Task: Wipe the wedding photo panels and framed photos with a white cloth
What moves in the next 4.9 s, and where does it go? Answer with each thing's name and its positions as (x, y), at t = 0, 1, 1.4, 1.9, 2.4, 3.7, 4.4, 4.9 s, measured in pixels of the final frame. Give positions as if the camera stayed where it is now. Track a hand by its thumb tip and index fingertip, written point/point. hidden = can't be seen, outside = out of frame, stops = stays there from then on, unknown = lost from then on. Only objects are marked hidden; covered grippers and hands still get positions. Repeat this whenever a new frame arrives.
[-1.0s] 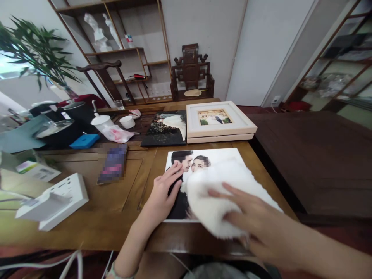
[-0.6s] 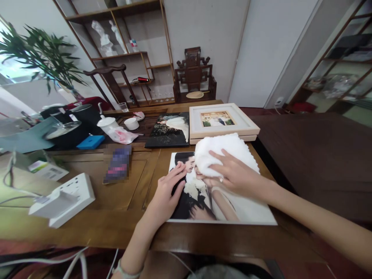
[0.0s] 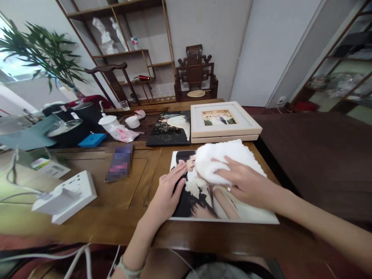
white fluffy cloth: (228, 161) (218, 155) (224, 217) (225, 162) (221, 195) (234, 179) (230, 156) (227, 168)
right hand: (226, 182)/(210, 177) (212, 173)/(199, 169) (213, 262)/(202, 256) (218, 184)/(202, 179) (245, 223)/(220, 226) (243, 209)/(227, 209) (230, 176)/(216, 174) (231, 193)/(213, 187)

